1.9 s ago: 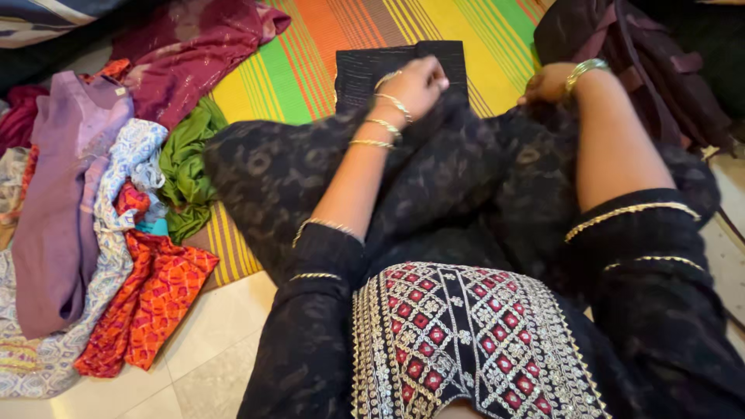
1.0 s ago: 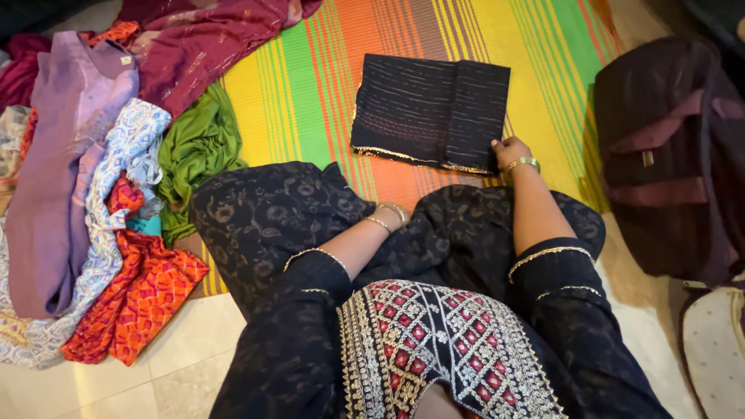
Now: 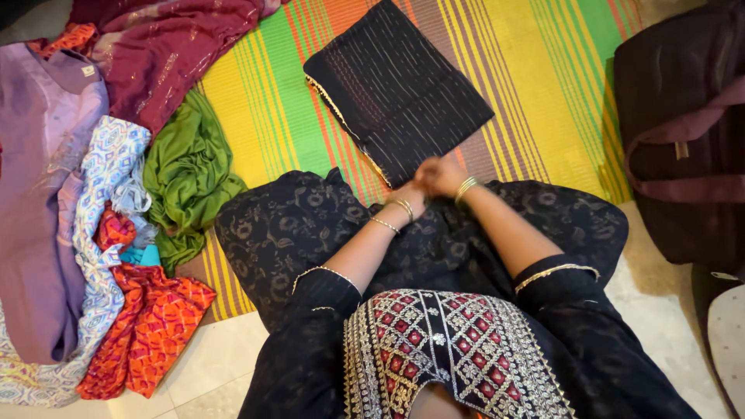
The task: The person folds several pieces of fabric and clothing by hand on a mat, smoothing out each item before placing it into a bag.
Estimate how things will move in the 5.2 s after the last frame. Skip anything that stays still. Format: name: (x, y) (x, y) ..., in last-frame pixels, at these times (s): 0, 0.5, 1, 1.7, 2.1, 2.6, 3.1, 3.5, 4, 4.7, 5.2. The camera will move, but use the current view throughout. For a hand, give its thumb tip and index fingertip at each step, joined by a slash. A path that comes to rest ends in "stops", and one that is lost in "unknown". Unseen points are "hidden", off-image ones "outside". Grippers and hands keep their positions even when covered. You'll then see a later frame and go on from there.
black striped cloth with gold trim: (397, 94) (392, 92) (401, 95) (425, 92) stops
left hand: (426, 198)/(423, 195) (375, 135)/(339, 138) (381, 135)/(354, 115) (375, 120)/(361, 101) (434, 148)/(432, 122) (411, 123)/(391, 95) (371, 126)/(352, 108) (415, 144)/(407, 115) (429, 160)/(419, 129) (406, 143)/(386, 113) (431, 167)/(422, 138)
right hand: (424, 179)/(421, 176) (482, 110)/(495, 99) (462, 137)/(475, 144) (490, 129)/(497, 118) (437, 146)/(442, 112) (430, 133)/(452, 103) (459, 134)/(490, 114) (430, 152)/(444, 120) (422, 168)/(430, 132) (460, 151)/(483, 126) (426, 172)/(451, 137)

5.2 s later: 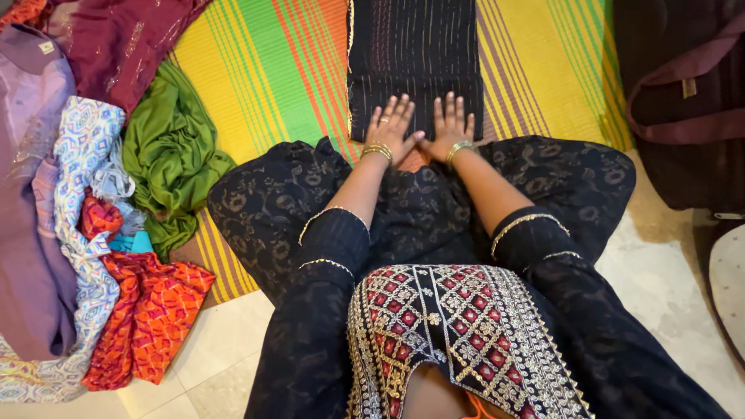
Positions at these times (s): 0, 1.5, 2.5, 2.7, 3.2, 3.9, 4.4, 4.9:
black striped cloth with gold trim: (414, 63) (408, 63) (407, 90) stops
left hand: (421, 134)/(410, 102) (362, 124)/(362, 110) (353, 94)/(343, 87) (347, 90)/(339, 88) (346, 88)/(336, 92) (389, 98)/(377, 69) (393, 98)/(380, 70) (372, 102)/(340, 79)
right hand: (416, 140)/(440, 98) (482, 115)/(479, 101) (466, 75)/(472, 62) (468, 80)/(481, 64) (467, 76)/(475, 55) (423, 93)/(418, 66) (395, 101)/(404, 62) (458, 84)/(485, 64)

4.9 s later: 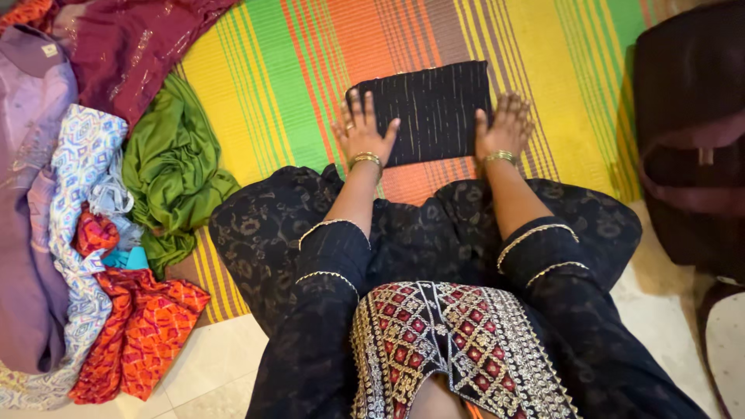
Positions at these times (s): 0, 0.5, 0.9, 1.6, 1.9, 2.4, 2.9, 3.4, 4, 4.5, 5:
black striped cloth with gold trim: (420, 113) (420, 113) (420, 113) (420, 113) (420, 113) (420, 113) (420, 113) (420, 113) (445, 130) (469, 110) (453, 110)
left hand: (393, 120)/(363, 95) (429, 140)/(423, 103) (418, 147)/(399, 113) (442, 150)/(441, 119) (419, 129)/(398, 98) (419, 104)/(411, 80) (417, 99)/(395, 72) (419, 107)/(392, 78) (414, 144)/(405, 125) (401, 133)/(412, 120) (399, 124)/(398, 112)
right hand: (481, 111)/(509, 94) (442, 144)/(449, 111) (454, 136)/(473, 110) (429, 157)/(427, 127) (454, 128)/(471, 99) (429, 110)/(429, 79) (441, 82)/(457, 55) (486, 87)/(515, 59) (494, 134)/(509, 106) (513, 117)/(519, 90) (516, 103)/(515, 93)

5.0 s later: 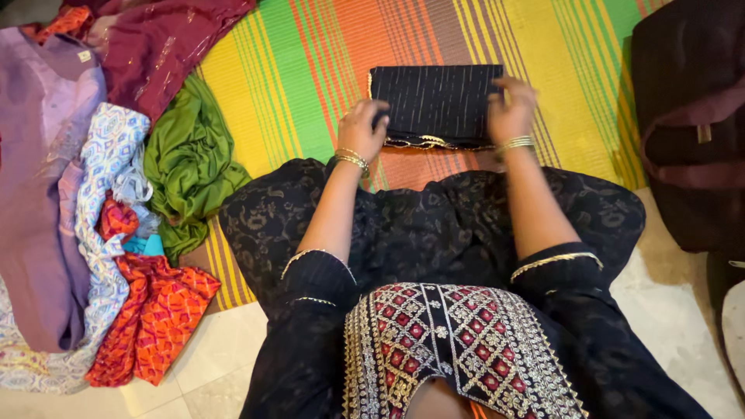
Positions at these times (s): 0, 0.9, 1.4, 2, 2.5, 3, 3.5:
black striped cloth with gold trim: (436, 106) (444, 106) (444, 106) (444, 106) (448, 104) (446, 119) outside
left hand: (383, 121)/(383, 109) (423, 142)/(399, 106) (427, 142)/(391, 102) (427, 149)/(425, 117) (408, 129)/(379, 99) (393, 126)/(376, 109) (432, 169)/(438, 151)
right hand: (498, 97)/(496, 87) (453, 95)/(482, 72) (488, 105)/(517, 80) (475, 107)/(502, 81) (497, 115)/(523, 104) (493, 119)/(485, 118) outside

